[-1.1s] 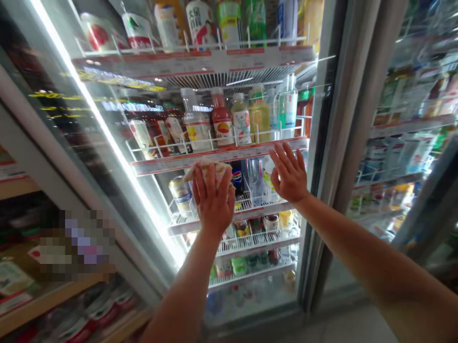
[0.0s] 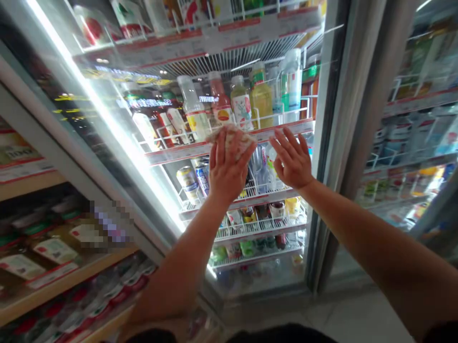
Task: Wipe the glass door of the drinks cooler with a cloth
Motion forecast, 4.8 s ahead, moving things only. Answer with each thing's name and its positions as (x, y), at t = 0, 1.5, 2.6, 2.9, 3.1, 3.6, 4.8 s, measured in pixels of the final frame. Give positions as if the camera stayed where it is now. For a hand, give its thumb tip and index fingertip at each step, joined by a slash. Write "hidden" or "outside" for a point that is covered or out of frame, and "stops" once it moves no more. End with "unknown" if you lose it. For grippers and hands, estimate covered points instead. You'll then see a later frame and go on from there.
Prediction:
pale patterned cloth: (231, 142) (160, 155) (176, 204) (164, 195) (172, 202) (177, 193) (226, 182)
left hand: (241, 157)/(248, 139) (187, 177)/(190, 158) (193, 208)/(190, 192) (187, 205)/(182, 189) (191, 208)/(187, 193) (198, 204)/(197, 189) (237, 197)/(245, 180)

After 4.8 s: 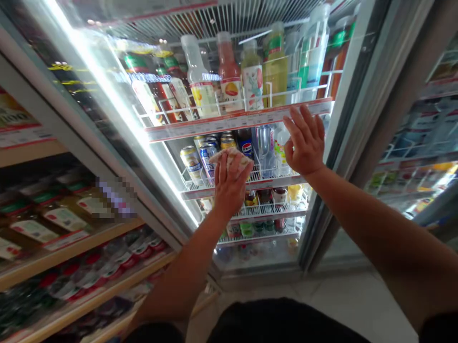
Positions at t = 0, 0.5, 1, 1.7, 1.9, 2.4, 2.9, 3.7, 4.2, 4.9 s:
pale patterned cloth: (231, 162) (220, 156) (180, 161) (177, 181) (163, 176) (174, 182) (210, 185) (232, 162) (251, 154) (281, 141)
left hand: (242, 178)/(252, 161) (233, 179)/(243, 162) (203, 181)/(200, 162) (194, 191)/(192, 175) (186, 188)/(182, 172) (195, 193)/(192, 178) (219, 193)/(223, 180) (240, 175)/(249, 159) (272, 160)/(284, 141) (185, 165)/(169, 145)
right hand: (288, 139)/(280, 114) (288, 139)/(281, 115) (289, 140)/(281, 115) (290, 141)/(283, 118) (290, 141)/(284, 117) (290, 140)/(285, 117) (289, 140)/(283, 116) (289, 141)/(288, 115) (271, 161)/(264, 145) (276, 154)/(268, 139)

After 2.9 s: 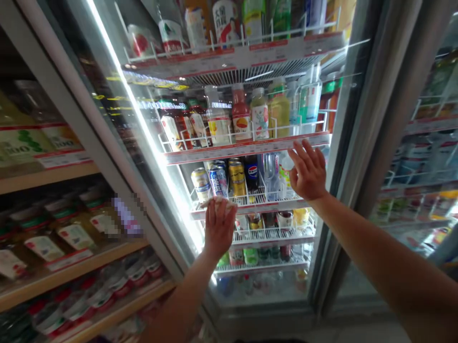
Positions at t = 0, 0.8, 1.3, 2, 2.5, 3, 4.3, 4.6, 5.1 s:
pale patterned cloth: (220, 207) (242, 186) (260, 179) (287, 168) (283, 180) (255, 163) (175, 129) (167, 128) (181, 127)
left hand: (228, 215)/(233, 202) (249, 199)/(258, 184) (279, 186)/(290, 170) (199, 187)/(187, 169) (199, 187)/(189, 170) stops
right hand: (294, 168)/(289, 148) (294, 169)/(293, 148) (279, 186)/(272, 172) (283, 180)/(276, 167) (280, 192)/(270, 183) (257, 172)/(244, 157) (183, 155)/(163, 133) (181, 155)/(154, 142) (195, 149)/(166, 133)

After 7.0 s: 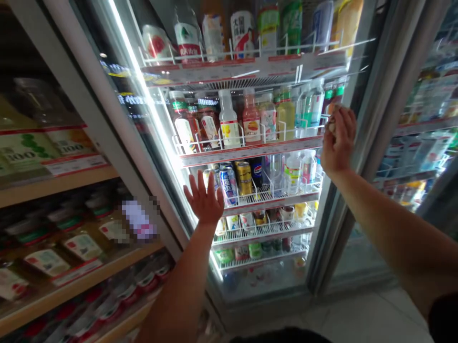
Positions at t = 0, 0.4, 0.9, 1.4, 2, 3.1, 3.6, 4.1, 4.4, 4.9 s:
pale patterned cloth: (335, 122) (322, 115) (277, 134) (237, 154) (205, 152) (244, 164) (259, 150) (280, 138) (279, 145) (300, 136)
right hand: (328, 135)/(333, 114) (315, 129)/(319, 107) (275, 147)/(269, 126) (243, 165)/(229, 149) (217, 170)/(194, 157) (253, 174)/(237, 166) (266, 164)/(252, 152) (278, 157)/(273, 141) (281, 160)/(274, 145) (295, 152)/(292, 132)

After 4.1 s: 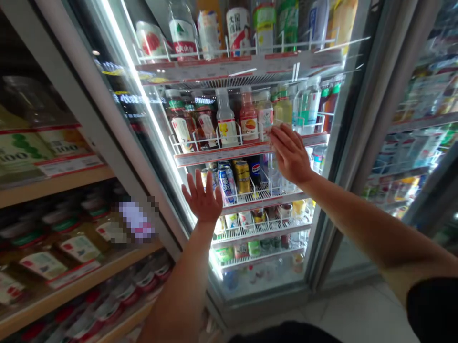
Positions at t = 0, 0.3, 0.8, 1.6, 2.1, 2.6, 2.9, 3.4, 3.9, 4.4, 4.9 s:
pale patterned cloth: (278, 136) (276, 143) (297, 134) (311, 138) (322, 142) (288, 156) (273, 151) (243, 177) (246, 180) (294, 158) (319, 181)
right hand: (275, 155)/(270, 139) (278, 158)/(271, 143) (292, 150)/(290, 130) (307, 152)/(306, 133) (316, 149)/(322, 129) (289, 161)/(287, 142) (272, 163)/(267, 146) (251, 187)/(237, 177) (256, 188)/(243, 180) (293, 168)/(287, 155) (311, 188)/(320, 173)

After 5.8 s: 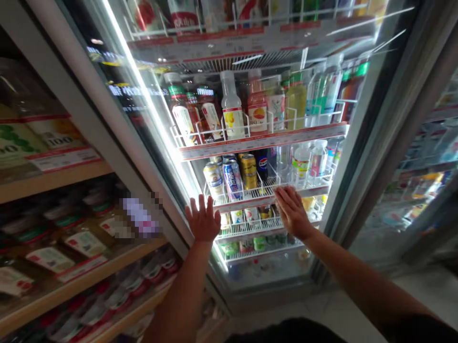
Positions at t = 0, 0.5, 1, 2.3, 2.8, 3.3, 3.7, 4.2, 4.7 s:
pale patterned cloth: (283, 196) (251, 194) (219, 205) (235, 209) (264, 201) (278, 203) (254, 202) (230, 213) (208, 220)
left hand: (218, 211)/(210, 197) (218, 211)/(210, 198) (218, 213)/(208, 197) (249, 215)/(241, 204) (273, 212)/(276, 199) (282, 215)/(289, 202) (262, 216)/(267, 202) (238, 221)/(236, 209) (221, 224)/(212, 212)
right hand: (279, 208)/(276, 195) (254, 210)/(245, 198) (221, 217)/(208, 209) (300, 197)/(308, 184) stops

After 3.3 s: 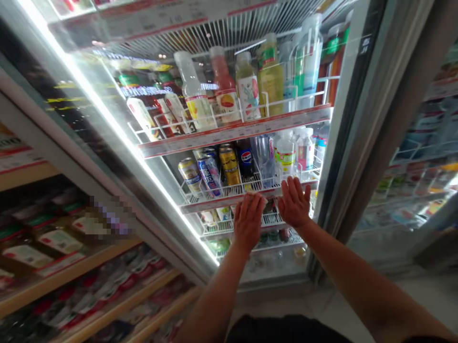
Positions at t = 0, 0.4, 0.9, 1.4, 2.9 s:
pale patterned cloth: (252, 202) (224, 202) (198, 213) (174, 221) (271, 201)
left hand: (257, 215)/(263, 201) (234, 216)/(236, 202) (209, 222)/(203, 210) (191, 224)/(179, 212) (252, 223)/(252, 207)
right hand: (279, 197)/(283, 182) (279, 197)/(283, 183) (279, 198)/(283, 184) (279, 198)/(283, 184) (273, 205)/(275, 190)

